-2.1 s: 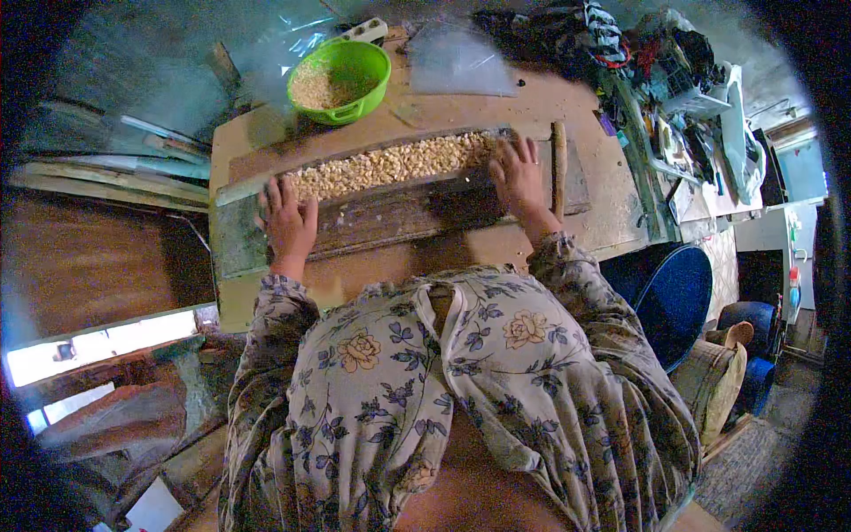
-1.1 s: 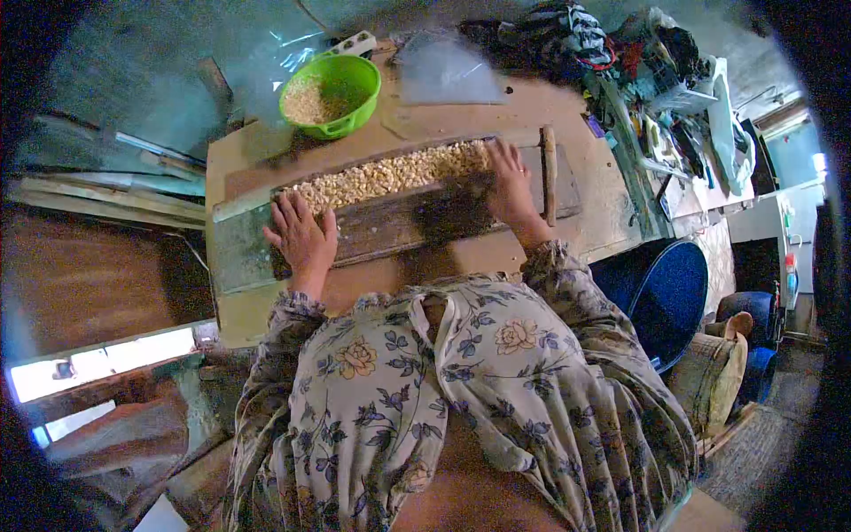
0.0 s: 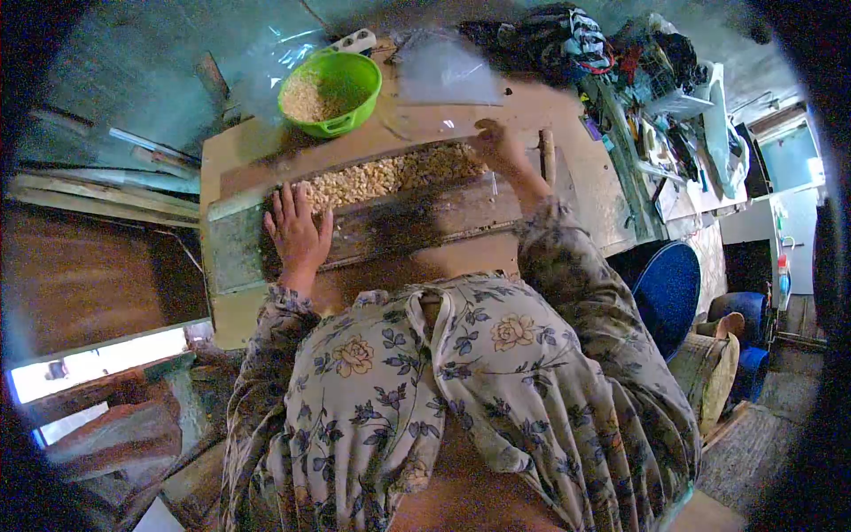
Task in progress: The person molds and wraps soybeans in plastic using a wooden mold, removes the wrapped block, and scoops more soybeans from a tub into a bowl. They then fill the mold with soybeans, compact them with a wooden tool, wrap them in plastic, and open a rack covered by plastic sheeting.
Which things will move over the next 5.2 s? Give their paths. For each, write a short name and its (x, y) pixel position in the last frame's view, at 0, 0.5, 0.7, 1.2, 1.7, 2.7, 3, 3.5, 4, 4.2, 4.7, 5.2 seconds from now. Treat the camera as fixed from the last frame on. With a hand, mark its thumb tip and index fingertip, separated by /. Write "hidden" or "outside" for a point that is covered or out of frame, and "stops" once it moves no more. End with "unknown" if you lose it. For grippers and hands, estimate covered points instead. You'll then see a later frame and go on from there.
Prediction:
clear plastic wrapper with soybeans: (380, 177) (392, 173) (392, 174) (391, 175) (387, 176) (381, 177) (375, 179) (381, 176) (390, 174) stops
right hand: (474, 144)/(471, 131) (496, 177)/(482, 145) (483, 178)/(475, 147) (470, 191)/(450, 155) (501, 191)/(487, 163) (488, 158)/(483, 146) (479, 147)/(472, 109) (485, 152)/(481, 137) (488, 152)/(488, 143) (495, 157)/(497, 145) (476, 162)/(472, 145) (482, 158)/(482, 134)

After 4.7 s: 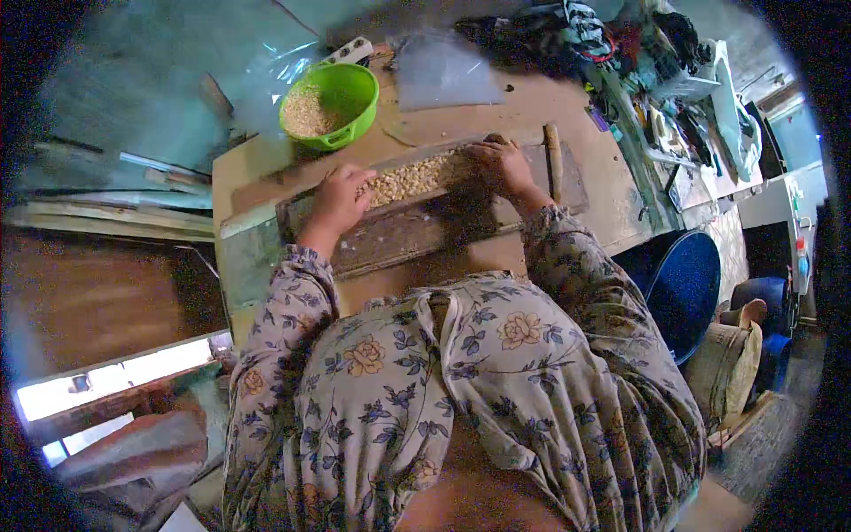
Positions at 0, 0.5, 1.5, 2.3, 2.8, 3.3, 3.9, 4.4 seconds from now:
clear plastic wrapper with soybeans: (396, 181) (396, 180) (384, 190) (379, 183) (367, 176) (370, 176) (377, 180) (379, 178)
left hand: (370, 194)/(373, 174) (371, 197)/(380, 190) (436, 176)/(429, 149) (436, 158)/(429, 141) (446, 145)/(441, 132) (446, 140)/(448, 133) (457, 158)/(458, 159) (389, 174)/(396, 153)
right hand: (477, 165)/(472, 148) (484, 160)/(481, 135) (479, 143)/(472, 141) (473, 134)/(473, 130) (465, 129)/(462, 126) (473, 135)/(475, 129) (492, 162)/(492, 144) (480, 167)/(471, 155)

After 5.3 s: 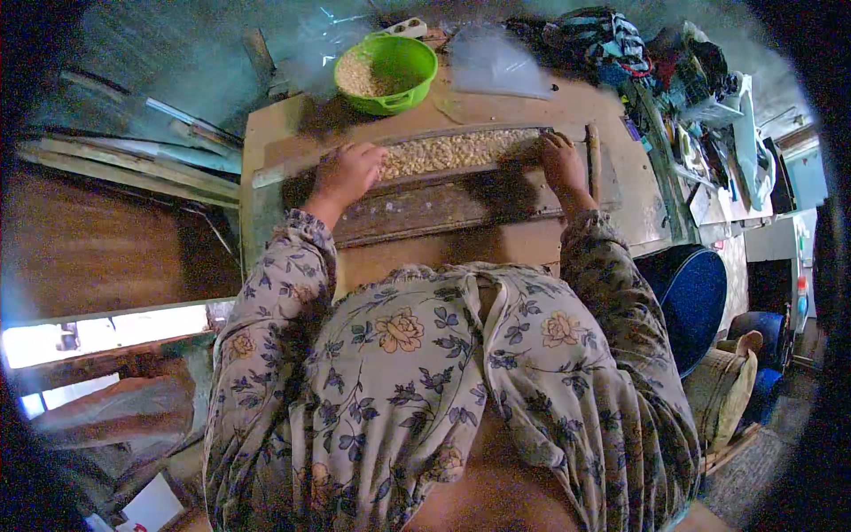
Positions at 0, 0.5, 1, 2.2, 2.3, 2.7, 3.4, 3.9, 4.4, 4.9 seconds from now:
clear plastic wrapper with soybeans: (432, 153) (435, 150) (445, 148) (468, 149) stops
small thin piercing tool: hidden hidden hidden (667, 223) (664, 219) (660, 207) (480, 146) (451, 146) (436, 148) (420, 150)
left hand: (377, 167)/(380, 152) (343, 172)/(350, 166) (422, 152)/(428, 131) (455, 159)/(461, 138) (455, 159)/(461, 138) (459, 176)/(467, 144) (445, 186)/(444, 151) (400, 195)/(397, 164) (392, 203)/(388, 168) (394, 203)/(391, 168)
right hand: (541, 152)/(538, 140) (552, 150)/(545, 145) (550, 144)/(547, 139) (661, 221)/(668, 227) (663, 222)/(667, 227) (663, 212)/(661, 214) (489, 148)/(491, 148) (461, 148)/(463, 146) (445, 154)/(445, 148) (434, 155)/(435, 149)

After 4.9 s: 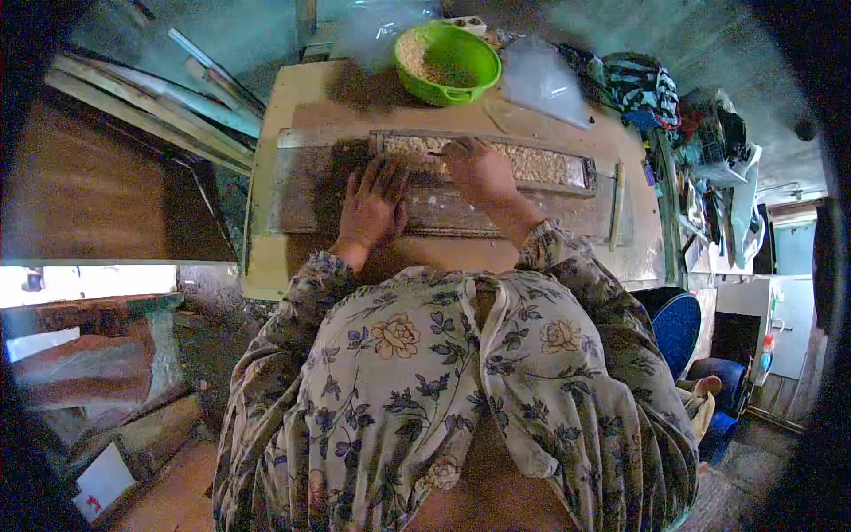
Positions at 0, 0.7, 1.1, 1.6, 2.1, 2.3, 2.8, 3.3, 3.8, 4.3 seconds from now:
small thin piercing tool: (437, 153) (428, 142) (423, 136) (618, 189) (594, 180) (600, 184) (596, 183) (576, 177) (594, 173) (670, 279)
left hand: (399, 205)/(404, 167) (401, 204)/(408, 163) (404, 206)/(408, 167) (540, 180)/(552, 150) (548, 185)/(576, 165) (557, 191)/(581, 169) (555, 190)/(568, 157) (480, 184)/(486, 140) (485, 186)/(495, 142) (548, 224)/(568, 184)
right hand: (453, 161)/(454, 155) (427, 154)/(426, 152) (441, 143)/(441, 142) (622, 197)/(632, 188) (599, 187)/(597, 188) (607, 190)/(605, 191) (601, 191)/(601, 191) (582, 185)/(581, 183) (598, 181)/(597, 178) (670, 278)/(669, 282)

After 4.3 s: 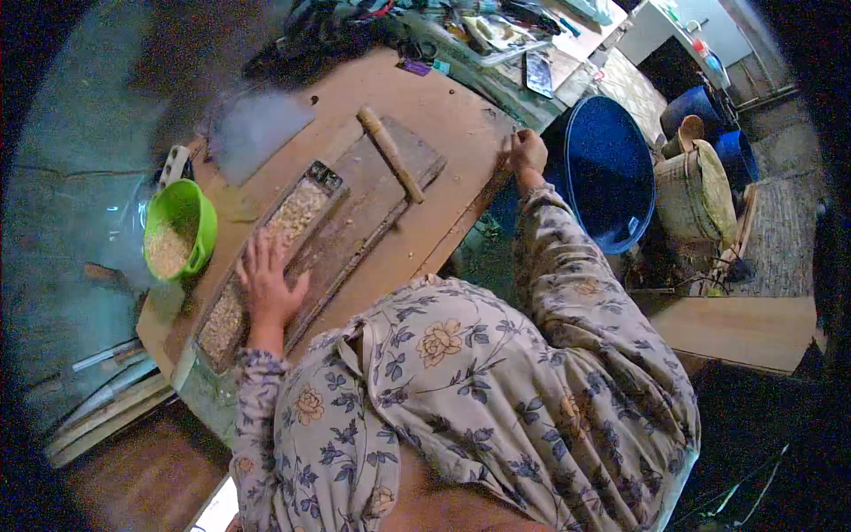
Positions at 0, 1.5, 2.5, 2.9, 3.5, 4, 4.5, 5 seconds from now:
long rectangular wooden mold: (266, 259) (258, 293) (228, 296) (283, 320) (273, 327) stops
left hand: (303, 275)/(279, 235) (219, 378)/(184, 370) (207, 385)/(172, 384) (259, 403)/(222, 402) (248, 402)/(212, 400) (251, 397)/(215, 395) (251, 401)/(209, 403) (223, 416)/(201, 413)
right hand: (512, 133)/(518, 136) (322, 240)/(302, 195) (297, 234)/(278, 193) (356, 265)/(339, 217) (349, 258)/(330, 216) (354, 253)/(336, 212) (263, 176)/(268, 161) (223, 156)/(231, 148)

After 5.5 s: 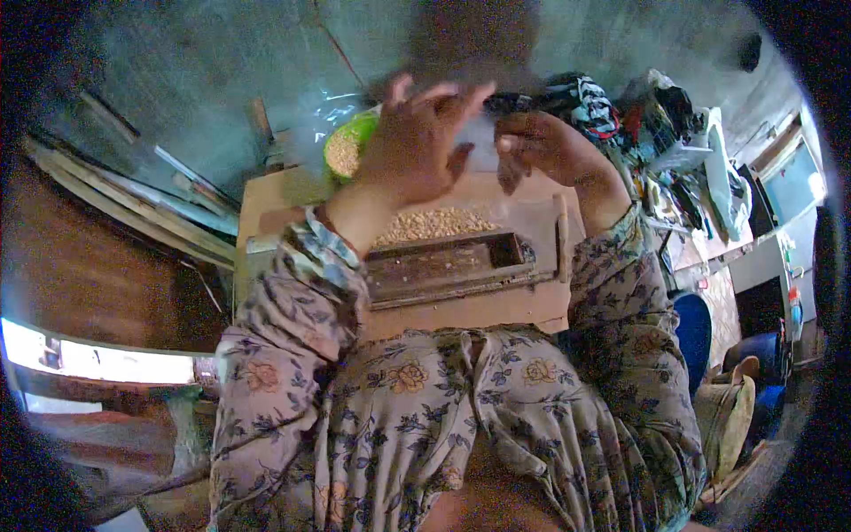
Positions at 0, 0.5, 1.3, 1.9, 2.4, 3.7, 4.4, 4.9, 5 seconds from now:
clear plastic sheet: (495, 166) (469, 213) (455, 232) (436, 265) (418, 265) (421, 265) (420, 271) (433, 267) (437, 266)
left hand: (475, 136)/(477, 83) (392, 183)/(388, 181) (343, 181)/(354, 170) (326, 271)/(340, 259) (317, 281)/(330, 268) (339, 307)/(334, 279) (411, 293)/(390, 284) (418, 300)/(418, 272) (430, 297)/(437, 264)
right hand: (495, 146)/(492, 151) (526, 181)/(527, 177) (569, 206)/(568, 199) (510, 304)/(509, 285) (504, 271)/(508, 249) (527, 244)/(523, 238) (453, 280)/(455, 272) (544, 234)/(552, 218) (567, 238)/(578, 225)

